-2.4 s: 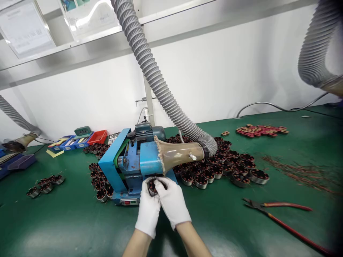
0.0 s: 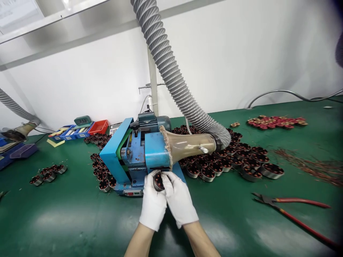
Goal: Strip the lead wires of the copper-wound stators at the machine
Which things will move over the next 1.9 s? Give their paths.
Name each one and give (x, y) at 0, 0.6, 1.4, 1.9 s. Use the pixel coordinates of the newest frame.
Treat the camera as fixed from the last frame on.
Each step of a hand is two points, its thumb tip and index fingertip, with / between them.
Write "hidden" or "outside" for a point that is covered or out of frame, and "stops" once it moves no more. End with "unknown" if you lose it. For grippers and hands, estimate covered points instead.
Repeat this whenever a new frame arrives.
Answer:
copper-wound stator: (159, 181) (162, 221) (160, 191) (160, 181)
left hand: (164, 183)/(159, 170) (171, 224)/(161, 204) (165, 193)/(156, 179) (167, 182)/(160, 171)
right hand: (164, 173)/(157, 175) (182, 191)/(185, 208) (160, 185)/(157, 180) (162, 172)/(158, 170)

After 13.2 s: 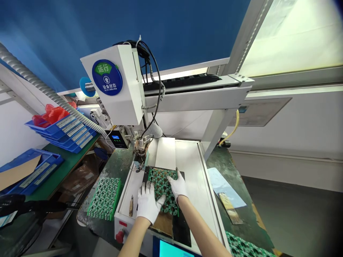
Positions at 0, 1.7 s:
left hand: (162, 195)/(152, 182) (137, 239)/(138, 243)
right hand: (168, 172)/(172, 168) (154, 191)/(157, 176)

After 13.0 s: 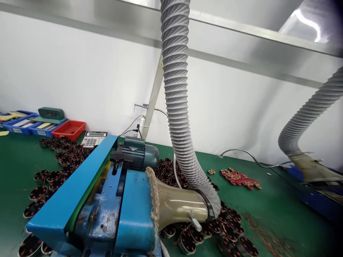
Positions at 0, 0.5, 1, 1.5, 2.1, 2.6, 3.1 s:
copper-wound stator: hidden (30, 246) (30, 246) outside outside outside hidden

